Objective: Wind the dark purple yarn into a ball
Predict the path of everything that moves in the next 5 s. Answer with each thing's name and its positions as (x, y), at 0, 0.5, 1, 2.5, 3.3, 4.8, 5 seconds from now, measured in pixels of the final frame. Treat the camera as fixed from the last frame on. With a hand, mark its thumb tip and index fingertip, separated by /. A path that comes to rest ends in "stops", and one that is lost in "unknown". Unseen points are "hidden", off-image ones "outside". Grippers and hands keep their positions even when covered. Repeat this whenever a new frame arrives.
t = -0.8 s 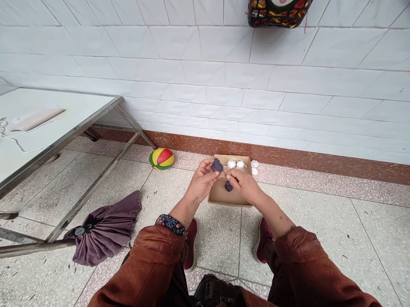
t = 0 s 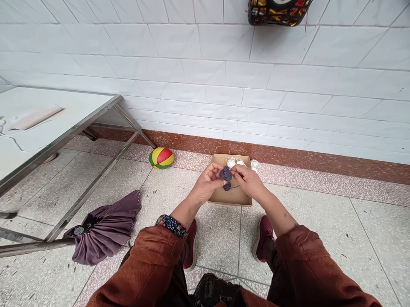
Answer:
dark purple yarn ball: (225, 174) (223, 173) (224, 172) (227, 179) (219, 171) (232, 184) (228, 179)
left hand: (228, 182)/(222, 171) (229, 182)/(224, 171) (229, 179)/(225, 164) (230, 187)/(229, 176) (223, 178)/(221, 168) (233, 195)/(234, 169) (230, 189)/(231, 166)
right hand: (232, 173)/(231, 177) (228, 177)/(228, 182) (229, 176)/(231, 182) (229, 175)/(228, 179) (225, 184)/(223, 188) (230, 170)/(231, 174) (230, 172)/(230, 175)

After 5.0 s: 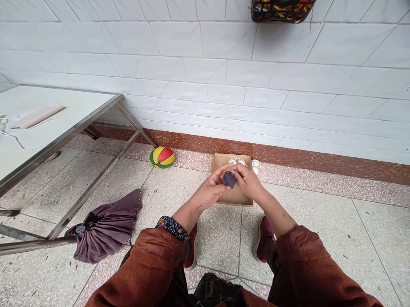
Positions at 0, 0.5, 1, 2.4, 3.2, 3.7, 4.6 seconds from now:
dark purple yarn ball: (229, 179) (224, 172) (223, 170) (211, 163) (222, 171) (221, 172) (210, 163)
left hand: (232, 190)/(233, 166) (230, 180)/(229, 165) (224, 171)/(225, 165) (210, 164)/(207, 160) (222, 173)/(220, 164) (227, 177)/(220, 168) (211, 163)/(206, 159)
right hand: (231, 172)/(231, 175) (227, 177)/(228, 175) (228, 176)/(230, 178) (226, 179)/(224, 182) (231, 175)/(229, 179) (228, 181)/(226, 184) (228, 182)/(226, 185)

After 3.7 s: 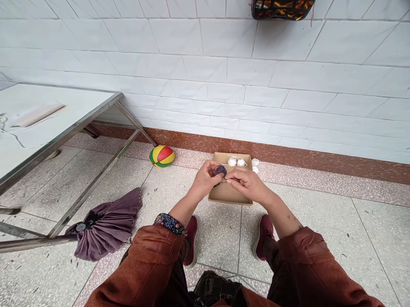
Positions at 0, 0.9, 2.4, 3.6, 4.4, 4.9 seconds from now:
dark purple yarn ball: (220, 171) (209, 162) (223, 172) (232, 183) (215, 167) (228, 180)
left hand: (227, 176)/(220, 167) (210, 162)/(206, 157) (228, 179)/(224, 171) (233, 190)/(234, 171) (217, 167)/(212, 165) (230, 181)/(228, 175)
right hand: (228, 180)/(226, 183) (228, 181)/(226, 183) (229, 178)/(227, 181) (235, 170)/(233, 172) (227, 179)/(226, 182) (231, 171)/(229, 175)

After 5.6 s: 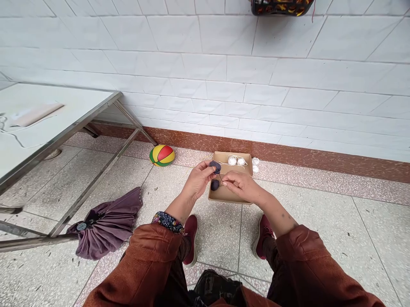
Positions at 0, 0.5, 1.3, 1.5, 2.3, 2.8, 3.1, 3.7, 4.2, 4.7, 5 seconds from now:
dark purple yarn ball: (215, 167) (231, 180) (218, 169) (228, 180) (217, 167) (227, 177) (218, 166) (234, 181) (230, 173) (226, 171) (236, 180)
left hand: (217, 168)/(214, 164) (230, 184)/(232, 166) (221, 172)/(219, 163) (229, 183)/(230, 169) (219, 169)/(217, 163) (227, 177)/(229, 169) (219, 169)/(216, 163) (237, 186)/(236, 179) (232, 178)/(233, 167) (230, 177)/(231, 167) (239, 187)/(243, 177)
right hand: (223, 183)/(223, 187) (233, 169)/(232, 173) (226, 180)/(225, 184) (233, 169)/(232, 174) (226, 179)/(224, 183) (234, 167)/(232, 171) (225, 177)/(224, 182) (233, 171)/(231, 174) (234, 171)/(233, 176) (234, 181)/(234, 185) (240, 170)/(239, 175)

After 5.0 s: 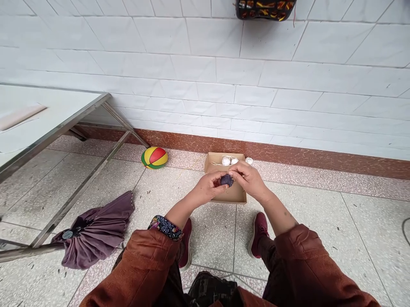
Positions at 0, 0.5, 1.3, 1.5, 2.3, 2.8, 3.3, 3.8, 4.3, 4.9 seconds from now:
dark purple yarn ball: (226, 180) (213, 168) (206, 166) (210, 168) (222, 177) (218, 172) (216, 176) (214, 170) (223, 180) (209, 166)
left hand: (229, 187)/(233, 177) (216, 172)/(217, 161) (205, 170)/(209, 156) (210, 171)/(213, 157) (224, 182)/(227, 169) (218, 177)/(220, 165) (220, 183)/(220, 172) (216, 175)/(213, 165) (225, 187)/(227, 176) (209, 170)/(205, 163)
right hand: (229, 171)/(229, 176) (234, 168)/(235, 172) (250, 174)/(249, 177) (239, 175)/(233, 173) (228, 169)/(228, 171) (224, 172)/(224, 177) (221, 176)/(221, 180) (218, 178)/(221, 184) (224, 171)/(226, 177) (217, 179)/(218, 184)

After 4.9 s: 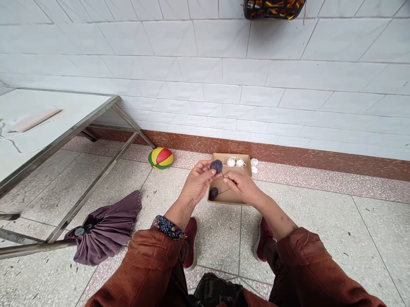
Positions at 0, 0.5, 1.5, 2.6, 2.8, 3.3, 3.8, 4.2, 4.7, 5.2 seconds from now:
dark purple yarn ball: (216, 166) (231, 183) (223, 173) (218, 167) (221, 170) (220, 168) (233, 186) (219, 168) (229, 180) (216, 168)
left hand: (217, 171)/(212, 164) (231, 191)/(229, 179) (223, 180)/(221, 165) (220, 173)/(215, 162) (224, 177)/(219, 166) (221, 174)/(217, 164) (230, 195)/(231, 182) (222, 176)/(216, 165) (229, 187)/(227, 174) (218, 173)/(214, 164)
right hand: (224, 180)/(225, 185) (233, 169)/(234, 175) (228, 172)/(227, 178) (217, 189)/(220, 194) (226, 179)/(226, 183) (224, 177)/(225, 184) (237, 164)/(237, 170) (222, 184)/(225, 190) (232, 167)/(233, 173) (222, 187)/(226, 192)

